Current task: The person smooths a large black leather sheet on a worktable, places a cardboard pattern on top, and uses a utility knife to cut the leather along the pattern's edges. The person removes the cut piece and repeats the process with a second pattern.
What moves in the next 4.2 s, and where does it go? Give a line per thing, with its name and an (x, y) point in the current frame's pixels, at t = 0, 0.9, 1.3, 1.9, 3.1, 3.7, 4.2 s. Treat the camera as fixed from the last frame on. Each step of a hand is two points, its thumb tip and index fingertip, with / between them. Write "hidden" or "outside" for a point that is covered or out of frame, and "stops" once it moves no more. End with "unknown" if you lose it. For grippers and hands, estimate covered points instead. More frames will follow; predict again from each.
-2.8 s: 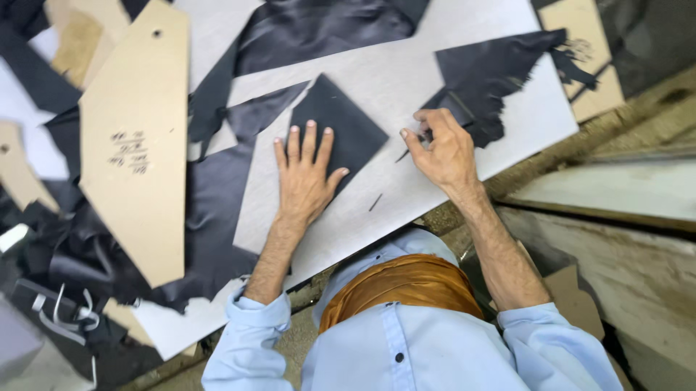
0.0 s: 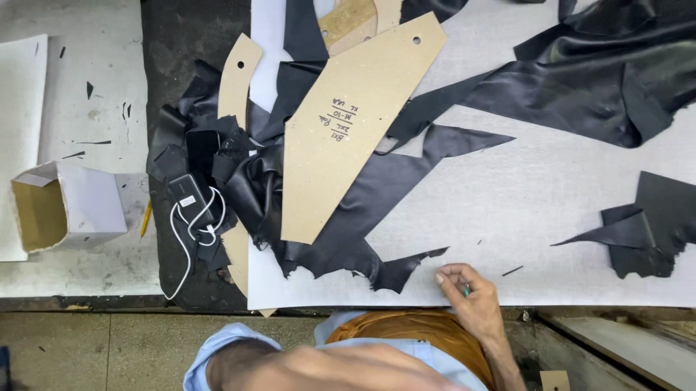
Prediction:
teal utility knife: (465, 289) (488, 383) outside outside outside (669, 296) (642, 304)
large tapered cardboard pattern: (346, 125) (383, 146) (473, 377) outside stops
left hand: outside (327, 244)/(325, 236) outside/(443, 384) outside (533, 225)/(528, 220) (508, 230)/(507, 227) (517, 230)/(520, 230)
right hand: (440, 275)/(439, 271) (474, 369)/(474, 356) outside outside (568, 380)/(574, 373) (654, 280)/(661, 270) (634, 291)/(644, 283)

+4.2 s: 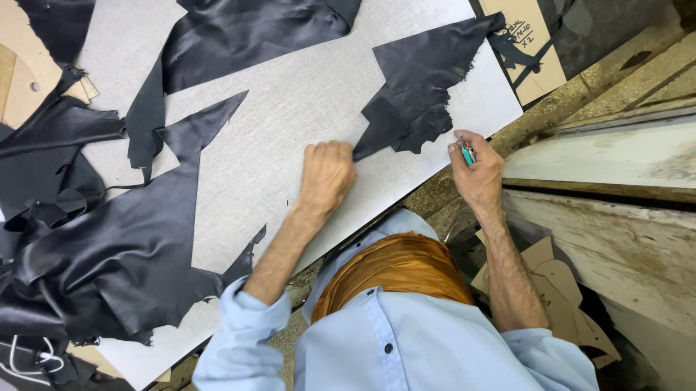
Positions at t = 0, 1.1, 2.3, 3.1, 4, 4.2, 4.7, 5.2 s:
teal utility knife: (467, 154) (543, 154) (597, 72) outside hidden hidden outside outside
long ragged black leather scrap: (419, 89) (321, 143) (355, 115) (373, 73) stops
left hand: (340, 158)/(343, 155) (410, 169)/(370, 109) (421, 144)/(375, 93) (366, 125)/(332, 103) (364, 129)/(328, 97) (365, 137)/(327, 110) (375, 129)/(329, 96) (353, 135)/(298, 112)
right hand: (454, 148)/(460, 134) (491, 138)/(497, 118) (568, 58)/(581, 33) outside outside unknown

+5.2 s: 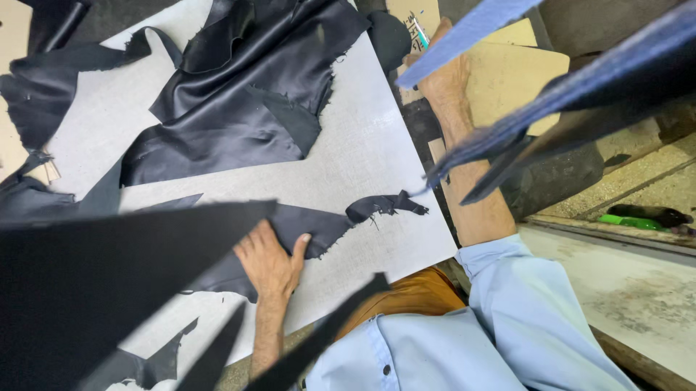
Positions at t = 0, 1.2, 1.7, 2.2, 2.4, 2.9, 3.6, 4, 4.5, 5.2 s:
teal utility knife: (420, 36) (439, 26) (399, 95) (361, 159) (346, 184) (327, 256) (353, 260) (320, 248) (339, 208) (366, 260)
long ragged black leather scrap: (288, 234) (288, 234) (259, 246) (265, 235) stops
small rectangular cardboard pattern: (411, 27) (413, 42) (420, 62) (422, 100) (306, 208) (286, 228) (276, 242) (278, 241) (287, 205) (290, 242)
left hand: (311, 232)/(261, 205) (304, 233)/(251, 212) (344, 257)/(294, 221) (276, 285)/(217, 273) (253, 296)/(222, 283) (253, 289)/(257, 277) (240, 283)/(220, 267) (246, 286)/(226, 269) (240, 306)/(229, 296) (248, 298)/(226, 281)
right hand: (410, 52)/(444, 20) (414, 27)/(439, 3) (418, 41)/(441, 18) (422, 96)/(423, 80) (334, 196)/(329, 187) (304, 260)/(307, 263) (343, 257)/(337, 242) (307, 254)/(304, 224) (309, 225)/(316, 218) (359, 257)/(352, 238)

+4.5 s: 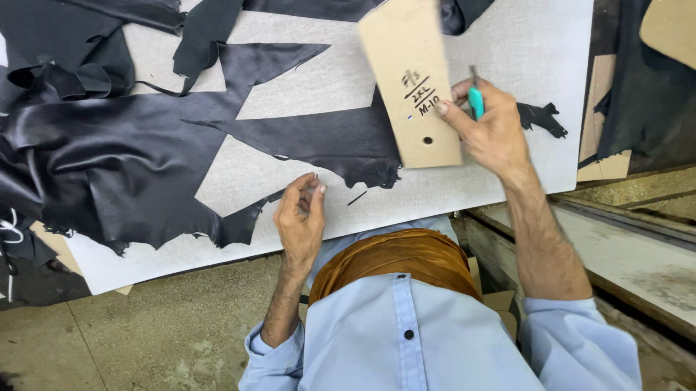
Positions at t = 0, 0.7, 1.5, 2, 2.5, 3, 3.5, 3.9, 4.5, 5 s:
teal utility knife: (476, 101) (469, 172) (466, 162) (465, 166) (359, 158) (357, 156) (356, 156) (356, 156) (353, 156) (460, 159)
long ragged black leather scrap: (353, 139) (353, 139) (353, 139) (353, 139) (377, 123) (375, 129) (376, 133) stops
small rectangular cardboard pattern: (413, 85) (390, 134) (377, 136) stops
left hand: (320, 188)/(310, 175) (327, 183)/(312, 159) (318, 185)/(298, 161) (313, 183)/(295, 165) (304, 159)/(290, 164) (297, 154)/(281, 158) (309, 167)/(286, 152) (304, 183)/(283, 168) (309, 170)/(294, 153) (323, 176)/(316, 137)
right hand: (434, 113)/(437, 110) (460, 168)/(460, 146) (457, 162)/(449, 144) (458, 161)/(455, 135) (366, 141)/(342, 126) (362, 145)/(340, 126) (352, 146)/(340, 127) (336, 157)/(341, 127) (335, 155)/(341, 125) (445, 142)/(452, 121)

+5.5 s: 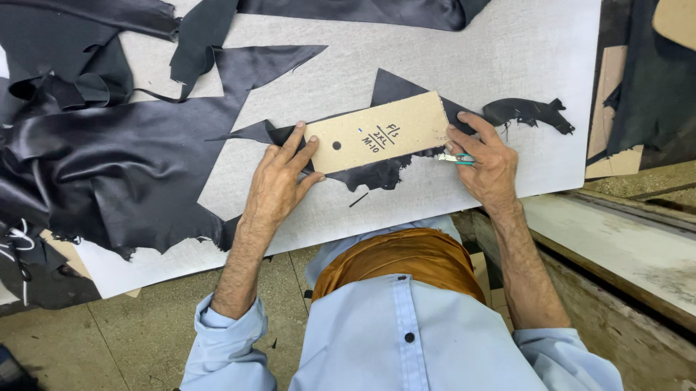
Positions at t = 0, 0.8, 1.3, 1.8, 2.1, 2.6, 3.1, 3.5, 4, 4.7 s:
teal utility knife: (459, 160) (487, 130) (499, 118) (452, 165) (460, 160) (465, 164) (462, 159) (509, 163) (460, 166) (395, 171)
left hand: (322, 182)/(314, 143) (376, 162)/(375, 128) (379, 164)/(378, 129) (335, 170)/(326, 134) (333, 180)/(324, 139) (327, 184)/(320, 140) (320, 182)/(314, 139) (320, 179)/(315, 135) (338, 141)/(374, 123) (349, 147)/(396, 116)
right hand: (446, 146)/(450, 130) (470, 129)/(483, 125) (504, 104)/(511, 92) (453, 153)/(447, 132) (452, 146)/(452, 134) (457, 147)/(456, 134) (454, 147)/(453, 135) (491, 153)/(499, 141) (443, 172)/(438, 162) (344, 189)/(344, 183)

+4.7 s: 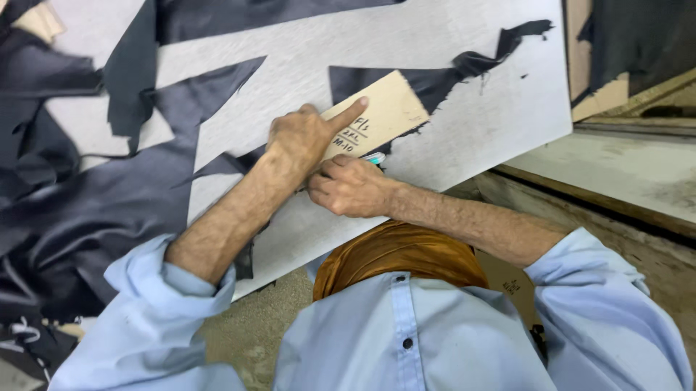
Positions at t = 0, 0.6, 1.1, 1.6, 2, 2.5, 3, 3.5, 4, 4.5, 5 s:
teal utility knife: (373, 161) (491, 96) (403, 79) (430, 124) (398, 115) (356, 104) (499, 39) (444, 158) (389, 191) (344, 218) (446, 182)
small rectangular cardboard pattern: (359, 123) (346, 127) (345, 130) (345, 130) (354, 123) (368, 127) (351, 135) (351, 123) (379, 121) (375, 121) (387, 170)
left hand: (321, 146)/(359, 103) (329, 130)/(365, 98) (342, 150)/(379, 104) (339, 149)/(378, 101) (394, 192)/(373, 135) (419, 206)/(383, 156) (410, 210)/(371, 144) (329, 153)/(342, 113) (353, 127)/(396, 91) (352, 129)/(393, 89) (407, 207)/(403, 165)
right hand: (325, 193)/(324, 186) (474, 87)/(476, 77) (413, 91)/(409, 70) (439, 131)/(434, 116) (382, 128)/(376, 117) (299, 144)/(286, 136) (422, 72)/(416, 64) (428, 154)/(426, 135) (302, 168)/(303, 164) (350, 233)/(345, 217) (416, 183)/(434, 142)

